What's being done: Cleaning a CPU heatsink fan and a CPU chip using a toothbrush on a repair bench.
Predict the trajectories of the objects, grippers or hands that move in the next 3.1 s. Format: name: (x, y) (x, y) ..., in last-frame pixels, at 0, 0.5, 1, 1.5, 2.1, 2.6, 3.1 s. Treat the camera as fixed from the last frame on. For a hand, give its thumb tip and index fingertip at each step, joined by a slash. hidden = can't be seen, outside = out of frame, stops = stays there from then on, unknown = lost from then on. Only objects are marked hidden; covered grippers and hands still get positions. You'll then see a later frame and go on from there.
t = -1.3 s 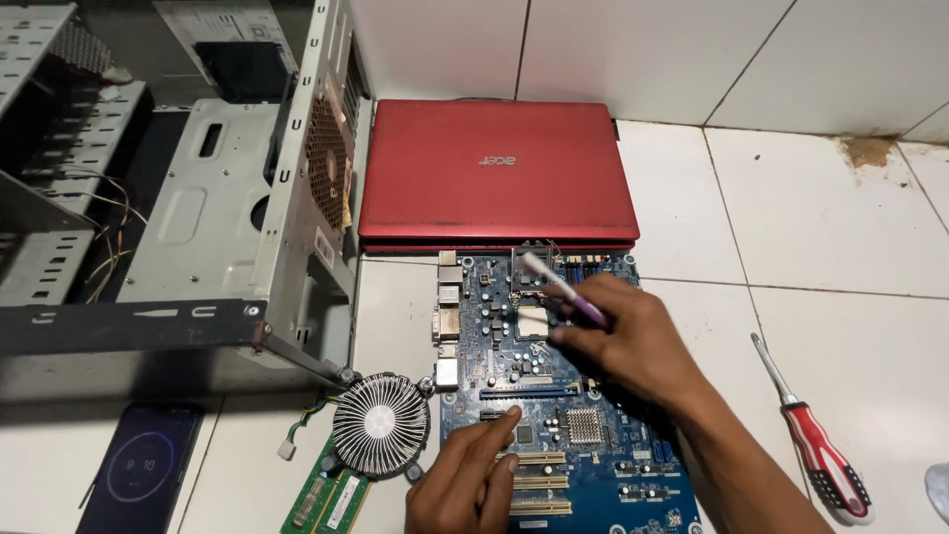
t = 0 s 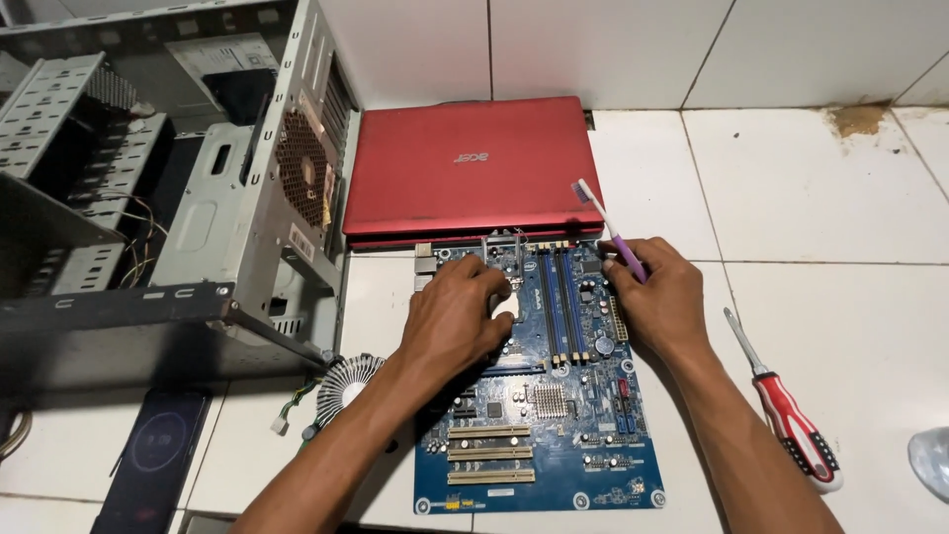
metal CPU socket retention bracket: (503, 252) (503, 252) (503, 256) (509, 301) hidden hidden (505, 302)
left hand: (507, 316)/(499, 297) (507, 315)/(498, 289) (484, 251)/(487, 222) (483, 313)/(502, 307) (531, 340)/(533, 337) (538, 281)/(537, 292) (521, 234)/(525, 243)

